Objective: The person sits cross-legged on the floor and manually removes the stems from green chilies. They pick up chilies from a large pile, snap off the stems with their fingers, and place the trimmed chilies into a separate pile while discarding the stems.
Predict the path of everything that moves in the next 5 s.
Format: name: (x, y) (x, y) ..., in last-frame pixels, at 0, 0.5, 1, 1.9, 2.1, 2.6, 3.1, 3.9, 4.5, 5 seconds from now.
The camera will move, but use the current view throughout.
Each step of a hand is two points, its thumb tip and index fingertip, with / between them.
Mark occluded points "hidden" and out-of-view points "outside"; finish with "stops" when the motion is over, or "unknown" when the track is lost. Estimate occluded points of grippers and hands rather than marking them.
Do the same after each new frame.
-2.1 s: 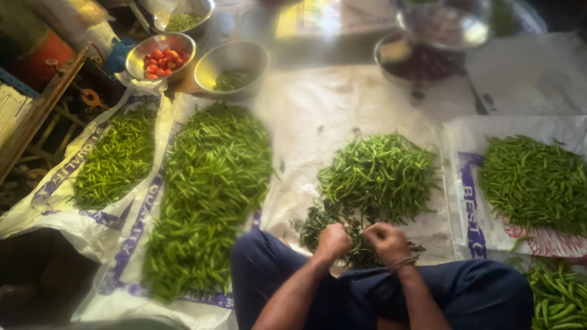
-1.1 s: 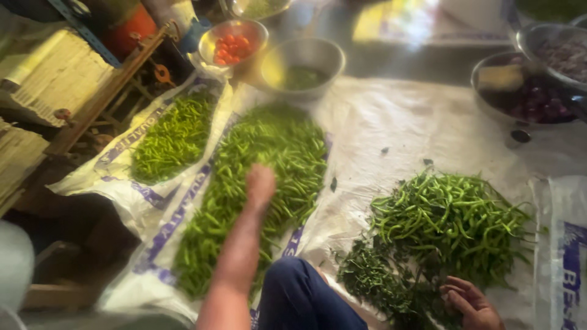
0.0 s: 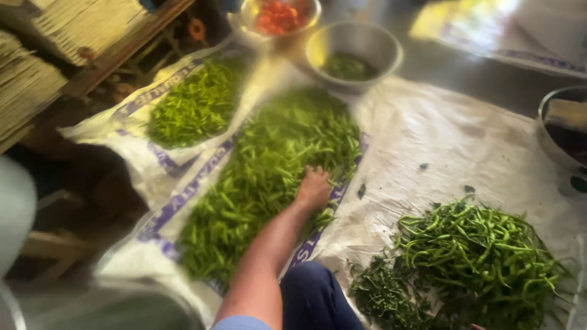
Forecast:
white sack with long heap of chilies: (266, 188) (266, 188) (266, 188) (263, 189) (247, 182) (260, 183) (269, 189) stops
left hand: (325, 198)/(324, 188) (293, 245)/(290, 233) (248, 265)/(250, 247) (325, 244)/(323, 243) (296, 211)/(294, 210) (316, 248)/(312, 246) (386, 241)/(379, 234) (397, 222)/(389, 218) (402, 232)/(395, 226) (405, 238)/(398, 231)
right hand: (461, 317)/(462, 308) (460, 316)/(459, 305) outside/(473, 316) outside/(472, 318) outside/(480, 320) (474, 322)/(474, 311) outside (394, 243)/(405, 218) (475, 282)/(469, 267) (532, 315)/(522, 287)

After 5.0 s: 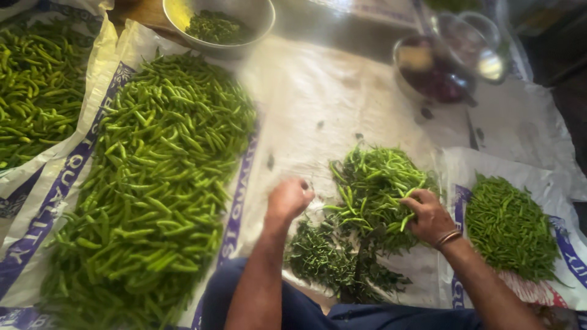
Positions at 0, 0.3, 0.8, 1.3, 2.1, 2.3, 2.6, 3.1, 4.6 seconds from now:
green chili: (405, 203) (387, 194) (393, 201) (400, 208) (393, 253) (389, 252) hidden hidden hidden
left hand: (312, 194)/(305, 190) (314, 196)/(305, 189) (317, 195)/(309, 187) (340, 204)/(335, 198) (394, 255)/(393, 252) (386, 251)/(385, 249) (363, 231)/(359, 226) (360, 225)/(359, 228) (357, 194)/(351, 194)
right hand: (408, 219)/(399, 201) (382, 204)/(381, 194) (347, 189)/(358, 184) (410, 209)/(404, 205) (398, 258)/(394, 252) (395, 254)/(392, 251) (407, 249)/(405, 250) (429, 233)/(433, 230) (470, 260)/(448, 249)

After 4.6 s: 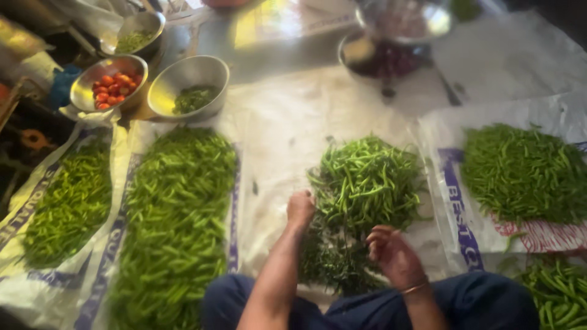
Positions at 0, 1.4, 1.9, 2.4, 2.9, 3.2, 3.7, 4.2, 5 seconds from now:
green chili: hidden (299, 216) (355, 244) (364, 236) (344, 244) (342, 243) hidden hidden hidden
left hand: (313, 197)/(309, 199) (288, 217)/(289, 219) (330, 243)/(330, 251) (333, 239)/(334, 236) (339, 250)/(340, 242) (335, 247)/(336, 240) (291, 199)/(291, 201) (305, 193)/(305, 198) (312, 239)/(312, 234)
right hand: (400, 230)/(378, 226) (359, 256)/(353, 245) (351, 246)/(348, 247) (359, 237)/(358, 237) (356, 240)/(354, 237) (351, 239)/(350, 239) (384, 220)/(384, 217) (368, 231)/(365, 231) (407, 231)/(397, 231)

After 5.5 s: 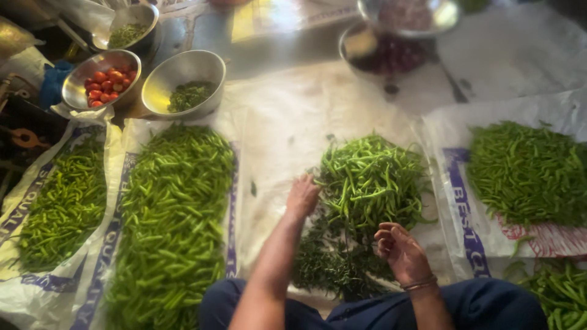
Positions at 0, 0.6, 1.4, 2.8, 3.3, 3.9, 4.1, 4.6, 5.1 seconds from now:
green chili: hidden hidden hidden (313, 211) (348, 246) (361, 241) (359, 239) (354, 248) hidden
left hand: (314, 197)/(320, 191) (332, 237)/(332, 229) (349, 250)/(349, 237) (304, 217)/(305, 214) (333, 236)/(336, 232) (334, 234)/(337, 229) (340, 237)/(343, 231) (355, 261)/(356, 249) (332, 232)/(327, 227)
right hand: (397, 230)/(383, 226) (366, 241)/(364, 239) (368, 239)/(365, 235) (367, 235)/(363, 230) (368, 238)/(367, 238) (366, 243)/(365, 237) (368, 239)/(368, 235) (360, 248)/(360, 243) (367, 231)/(368, 229)

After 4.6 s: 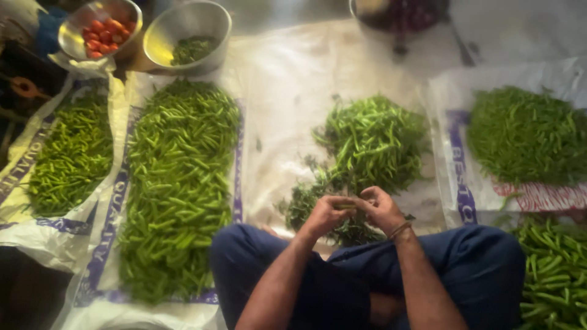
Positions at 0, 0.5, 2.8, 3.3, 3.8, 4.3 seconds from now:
green chili: hidden hidden (362, 187) (359, 191) (361, 194) (351, 193)
left hand: (355, 213)/(356, 204) (332, 190)/(327, 186) (316, 182)/(317, 183) (339, 188)/(341, 183) (336, 203)/(334, 201) (347, 197)/(346, 192)
right hand: (359, 203)/(359, 200) (365, 190)/(366, 188) (375, 187)/(372, 189) (369, 189)/(368, 189) (372, 192)/(371, 192) (358, 193)/(358, 191)

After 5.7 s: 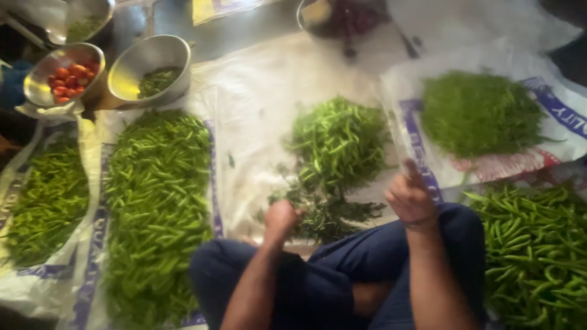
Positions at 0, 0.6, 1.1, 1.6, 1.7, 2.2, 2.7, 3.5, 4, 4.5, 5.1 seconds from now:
white sack with red print and chilies: (479, 117) (463, 118) (463, 115) (468, 120) stops
left hand: (300, 211)/(287, 216) (285, 181)/(283, 185) (284, 185)/(283, 188) (287, 184)/(285, 186) (288, 183)/(285, 185) (287, 183)/(285, 186) (287, 179)/(285, 181) (281, 181)/(279, 185) (291, 197)/(288, 198) (278, 198)/(278, 200) (291, 193)/(288, 194)
right hand: (399, 184)/(389, 169) (494, 155)/(497, 161) (491, 141)/(493, 148) (450, 144)/(452, 140) (435, 145)/(440, 137) (469, 144)/(478, 142) (508, 166)/(507, 166) (372, 160)/(379, 150) (371, 175)/(375, 152) (373, 164)/(376, 156) (381, 152)/(388, 148)

